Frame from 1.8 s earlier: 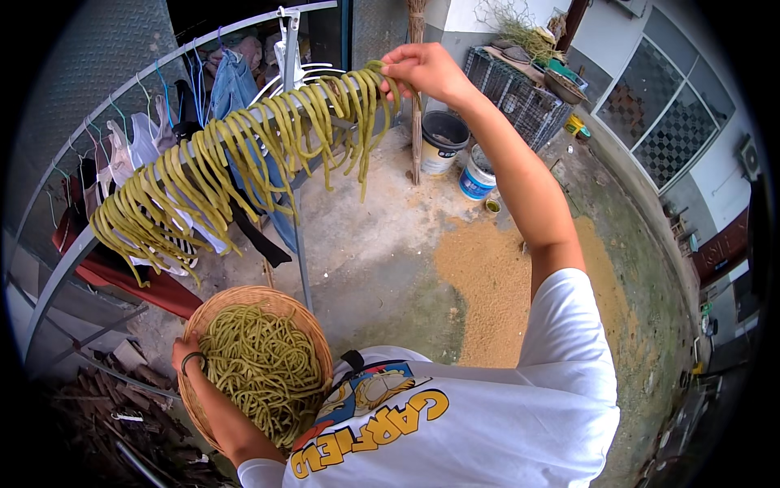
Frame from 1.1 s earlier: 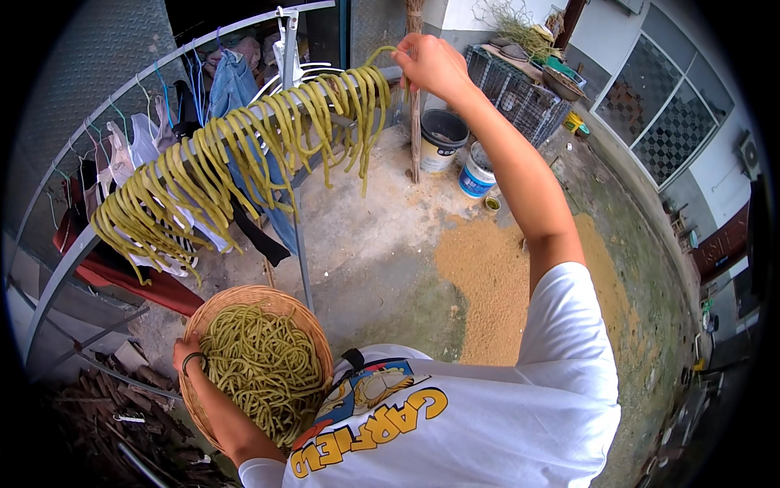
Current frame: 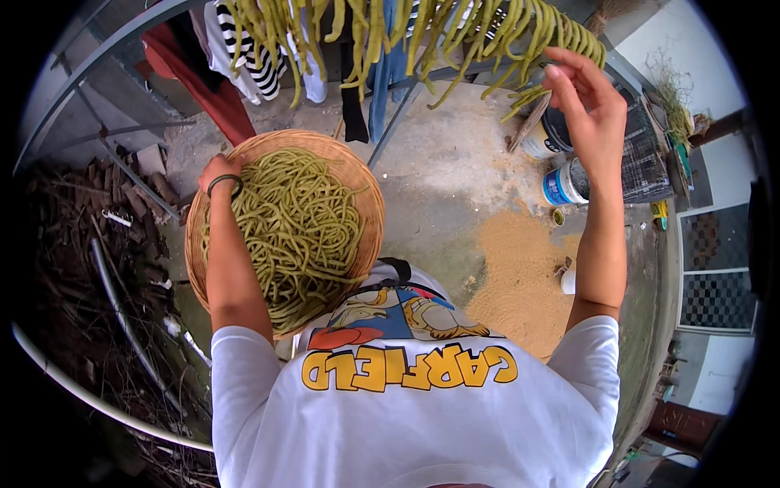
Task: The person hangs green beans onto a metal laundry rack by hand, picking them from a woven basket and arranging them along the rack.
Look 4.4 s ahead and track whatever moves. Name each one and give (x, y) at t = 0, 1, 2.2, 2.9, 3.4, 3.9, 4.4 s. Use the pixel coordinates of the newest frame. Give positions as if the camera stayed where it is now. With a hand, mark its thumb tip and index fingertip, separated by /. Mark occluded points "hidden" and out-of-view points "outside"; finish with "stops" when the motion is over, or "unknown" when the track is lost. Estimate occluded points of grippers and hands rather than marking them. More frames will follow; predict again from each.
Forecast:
woven basket of green beans: (285, 234) (290, 236) (270, 230) (267, 236) (273, 227) (279, 232) (291, 235)
long green bean: hidden (306, 207) (609, 2) (596, 49) (590, 63) (592, 58) hidden
left hand: (243, 156)/(223, 162) (250, 156)/(231, 161) (231, 164)/(212, 170) (224, 172)/(205, 181) (233, 160)/(214, 168) (234, 164)/(215, 171) (245, 156)/(224, 161)
right hand: (544, 76)/(542, 51) (315, 212)/(316, 203) outside (588, 28)/(597, 36) (597, 40)/(595, 37) (615, 35)/(611, 31) (344, 229)/(342, 221)

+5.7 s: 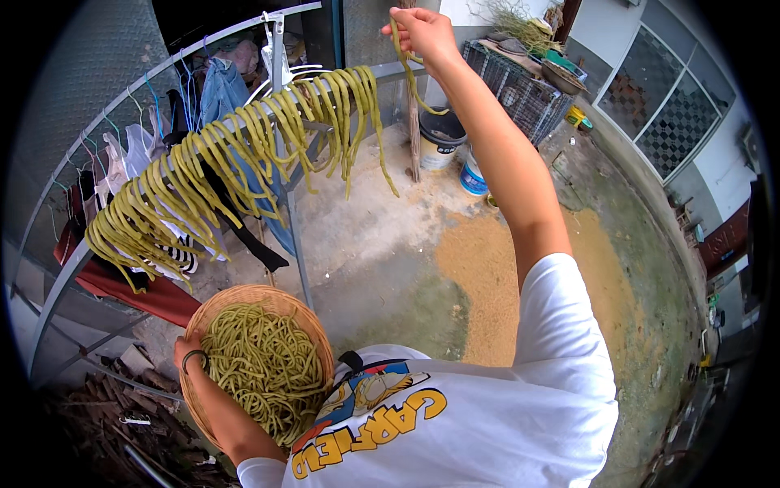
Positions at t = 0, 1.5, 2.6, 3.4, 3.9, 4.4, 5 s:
long green bean: (400, 51) (376, 86) hidden hidden hidden hidden hidden
long green bean: hidden hidden (258, 209) (376, 74) (361, 77) hidden hidden
long green bean: hidden hidden hidden hidden hidden (284, 344) (270, 229)
right hand: (391, 13)/(389, 21) (383, 71)/(381, 67) (285, 217)/(280, 221) (384, 71)/(388, 64) (358, 68)/(357, 58) (300, 360)/(292, 359) (290, 228)/(279, 227)

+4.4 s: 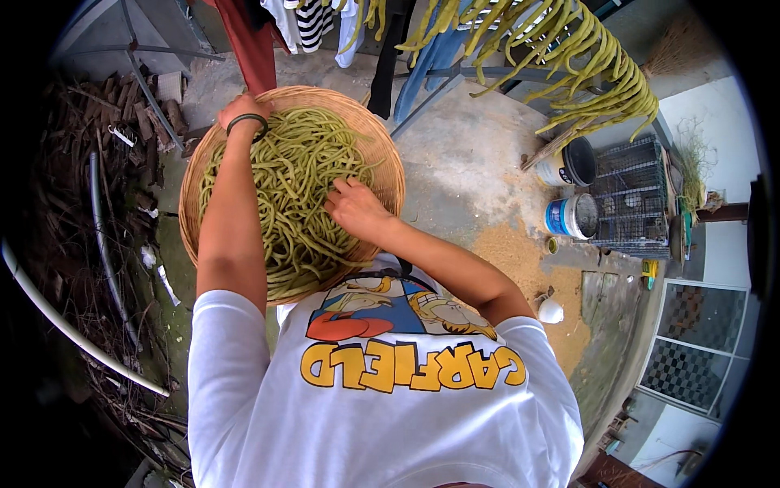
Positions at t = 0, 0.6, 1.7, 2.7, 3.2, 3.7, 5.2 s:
long green bean: (339, 185) (519, 107) (656, 123) hidden hidden hidden hidden
long green bean: hidden hidden hidden (357, 193) (326, 174) (345, 189) (718, 208)
left hand: (270, 102)/(247, 102) (268, 107)/(248, 102) (267, 104)/(247, 102) (276, 103)/(254, 101) (284, 101)/(262, 96) (276, 103)/(254, 102) (286, 100)/(265, 96)
right hand: (342, 213)/(337, 206) (553, 136)/(542, 121) (673, 124)/(675, 115) (390, 203)/(383, 197) (333, 185)/(322, 174) (352, 195)/(352, 190) unknown

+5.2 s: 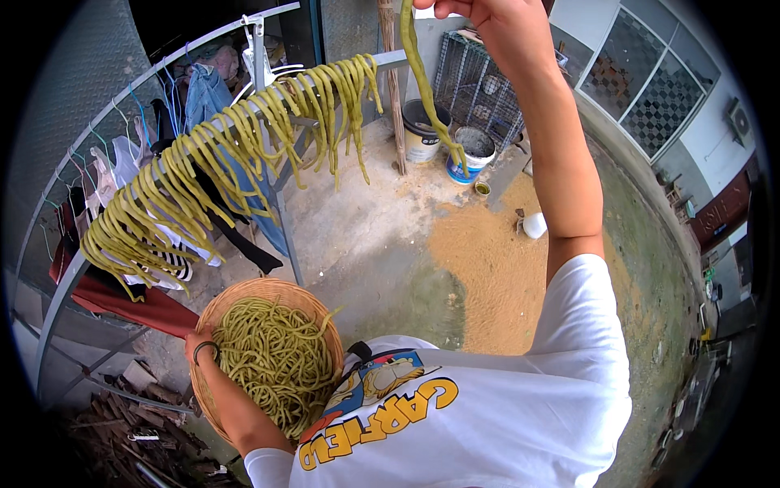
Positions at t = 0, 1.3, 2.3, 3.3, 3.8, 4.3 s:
woven basket of green beans: (267, 361) (260, 383) (270, 381) (274, 371) stops
long green bean: (414, 63) (369, 71) (352, 85) hidden hidden hidden
left hand: (208, 323)/(196, 331) (195, 361)/(187, 377) (197, 348)/(188, 361) (203, 333)/(192, 345) stops
right hand: outside (342, 30)/(343, 22) (352, 94)/(341, 85) (285, 344)/(282, 337) (254, 350)/(252, 344) (261, 355)/(256, 353)

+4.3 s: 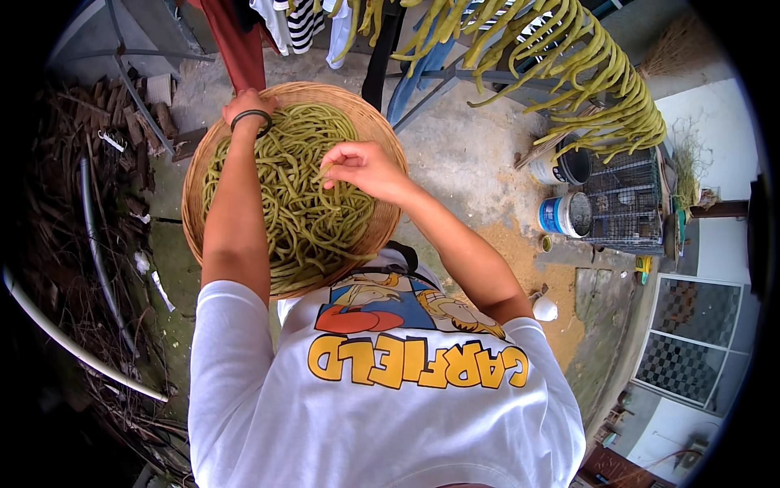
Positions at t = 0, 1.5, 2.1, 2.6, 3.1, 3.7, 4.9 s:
woven basket of green beans: (294, 190) (293, 194) (285, 181) (275, 186) (274, 186) (272, 185) (271, 196)
pair of long green beans: (325, 178) (518, 156) (690, 189) (651, 117) (642, 115) (642, 117) (650, 111)
left hand: (275, 99)/(253, 98) (272, 101)/(249, 100) (270, 98)/(248, 96) (252, 106)/(228, 107) stops
right hand: (323, 174)/(318, 166) (507, 121)/(495, 110) (706, 164)/(702, 158) (663, 102)/(660, 93) (653, 96)/(650, 84) (654, 94)/(654, 99) (660, 103)/(657, 96)

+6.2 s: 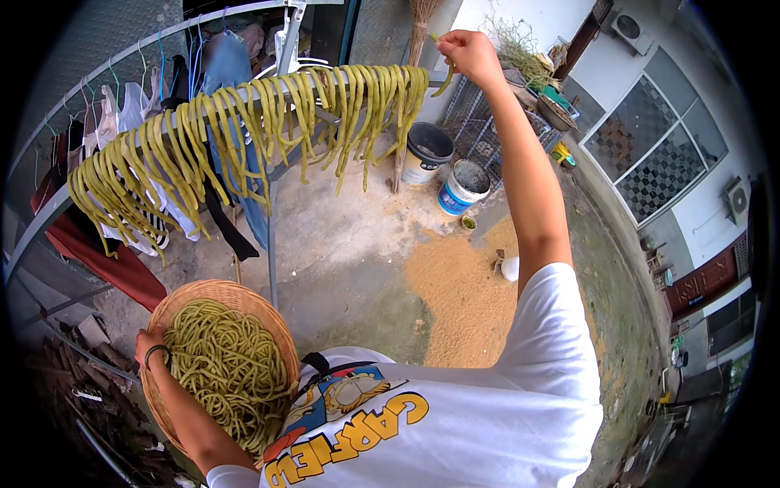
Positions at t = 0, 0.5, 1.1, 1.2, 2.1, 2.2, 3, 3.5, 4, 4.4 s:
pair of long green beans: (447, 63) (431, 79) hidden hidden hidden hidden hidden hidden hidden hidden
pair of long green beans: hidden hidden (251, 335) (251, 339) (319, 210) (377, 128) (428, 68) (430, 73) stops
right hand: (435, 47)/(438, 45) (434, 65)/(435, 63) (264, 347)/(256, 344) (264, 348)/(256, 345) (322, 210)/(313, 207) (384, 133)/(375, 128) (436, 54)/(436, 59) (442, 78)/(445, 74) (439, 78)/(437, 68) (439, 70)/(437, 65)

